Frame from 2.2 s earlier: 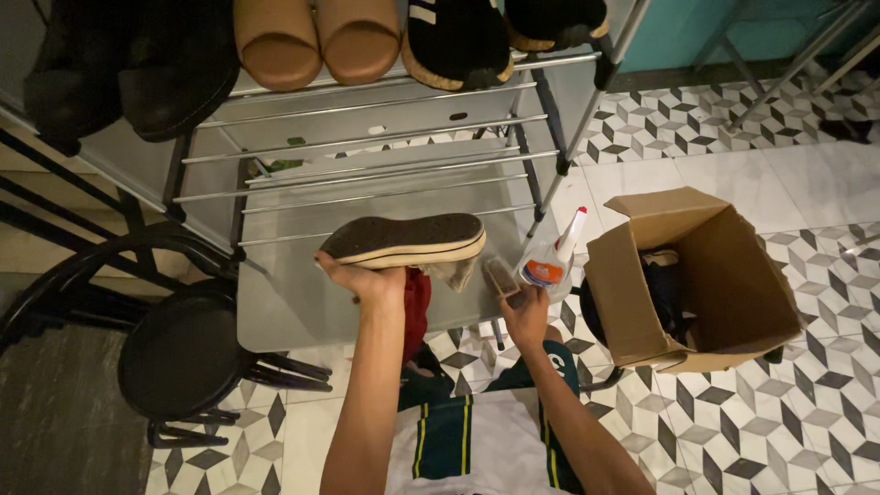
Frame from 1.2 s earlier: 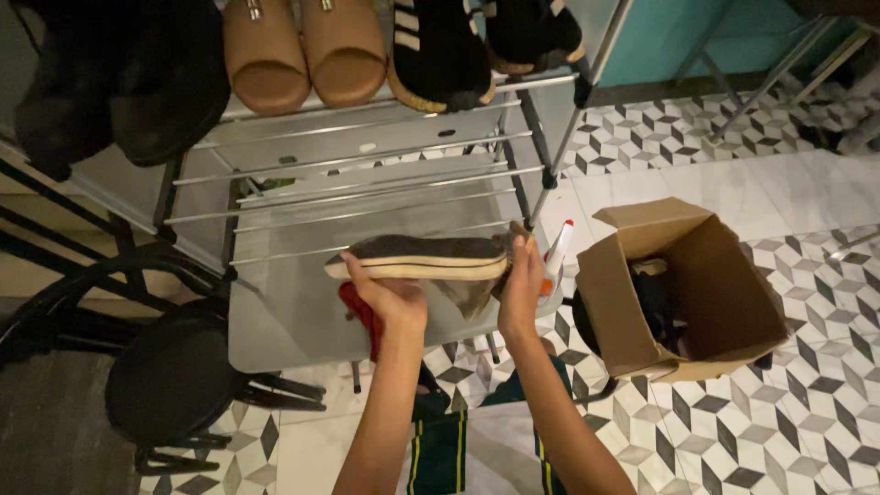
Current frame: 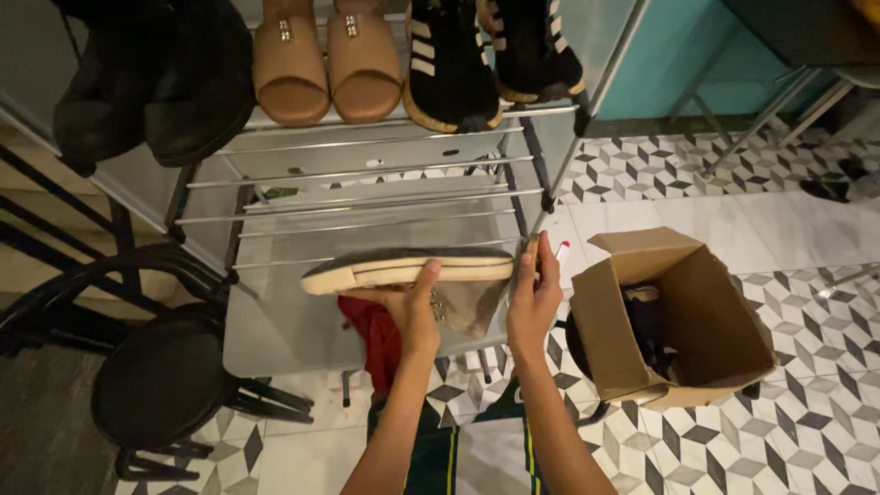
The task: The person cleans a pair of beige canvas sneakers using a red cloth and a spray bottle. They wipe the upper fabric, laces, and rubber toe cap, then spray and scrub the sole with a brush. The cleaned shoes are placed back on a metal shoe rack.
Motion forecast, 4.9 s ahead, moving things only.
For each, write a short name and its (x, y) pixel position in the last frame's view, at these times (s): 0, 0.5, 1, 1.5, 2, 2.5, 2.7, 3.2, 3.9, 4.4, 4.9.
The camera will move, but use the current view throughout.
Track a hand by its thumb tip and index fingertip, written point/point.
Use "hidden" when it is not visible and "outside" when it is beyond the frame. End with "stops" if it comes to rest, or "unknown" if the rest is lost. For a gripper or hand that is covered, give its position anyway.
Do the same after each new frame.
beige canvas sneaker: (413, 276) (406, 283) (408, 281) (412, 284) (410, 283) (415, 275) (413, 277) (428, 284) (440, 287) (441, 288) (447, 284)
wooden scrub brush: (523, 268) (518, 267) (502, 268) (497, 267) (467, 281) (456, 259) (466, 271) (474, 261) (485, 257) (473, 252) (489, 250)
left hand: (432, 267)/(347, 284) (441, 262)/(341, 293) (431, 271)/(365, 292) (418, 278)/(356, 290) (426, 271)/(355, 271) (438, 274)/(374, 257) (426, 266)/(355, 256) (456, 281)/(382, 257) (470, 282)/(407, 260) (475, 286)/(416, 255) (467, 282)/(414, 241)
right hand: (523, 260)/(540, 238) (501, 269)/(527, 241) (491, 271)/(513, 245) (484, 271)/(504, 243) (458, 298)/(474, 264) (449, 284)/(460, 250) (458, 289)/(468, 257) (466, 284)/(478, 253) (477, 267)/(498, 240) (466, 263)/(483, 233) (476, 259)/(493, 233)

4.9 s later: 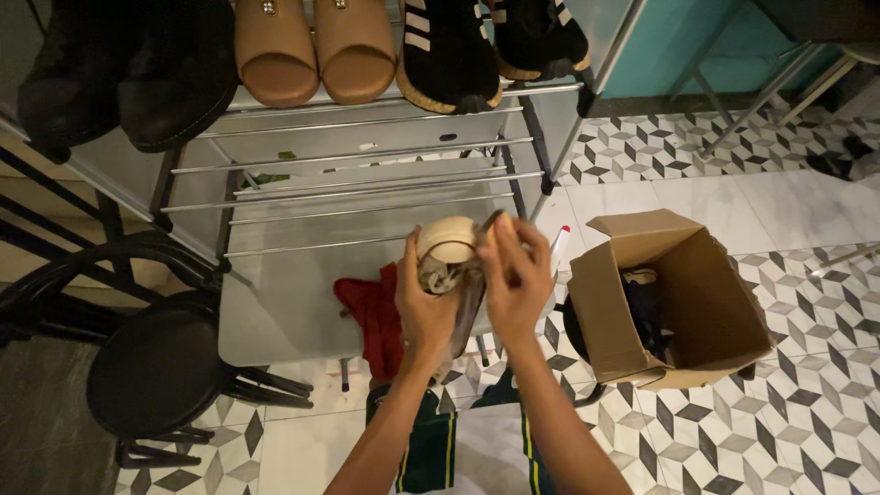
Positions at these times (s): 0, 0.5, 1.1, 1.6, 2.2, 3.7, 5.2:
beige canvas sneaker: (450, 272) (457, 276) (459, 282) (452, 288) (452, 281) (425, 282) (381, 267)
wooden scrub brush: (494, 238) (492, 248) (461, 248) (447, 250) (473, 241) (449, 241) (499, 266)
left hand: (470, 269)/(416, 228) (477, 280)/(437, 220) (467, 273)/(435, 222) (462, 273)/(428, 231) (474, 285)/(424, 233) (423, 250)/(368, 232) (341, 248)/(343, 231)
right hand: (480, 246)/(498, 220) (481, 263)/(493, 238) (461, 266)/(456, 243) (445, 268)/(436, 246) (465, 260)/(465, 233) (448, 263)/(454, 232) (503, 277)/(510, 250)

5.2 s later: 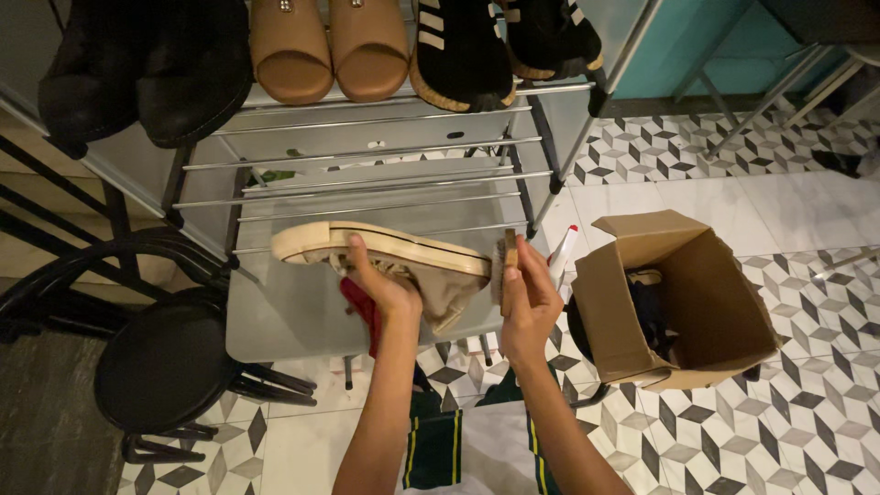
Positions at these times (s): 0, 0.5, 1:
beige canvas sneaker: (389, 261) (413, 266) (430, 265)
left hand: (351, 241)/(352, 226) (339, 254)/(368, 228) (377, 258)/(402, 235)

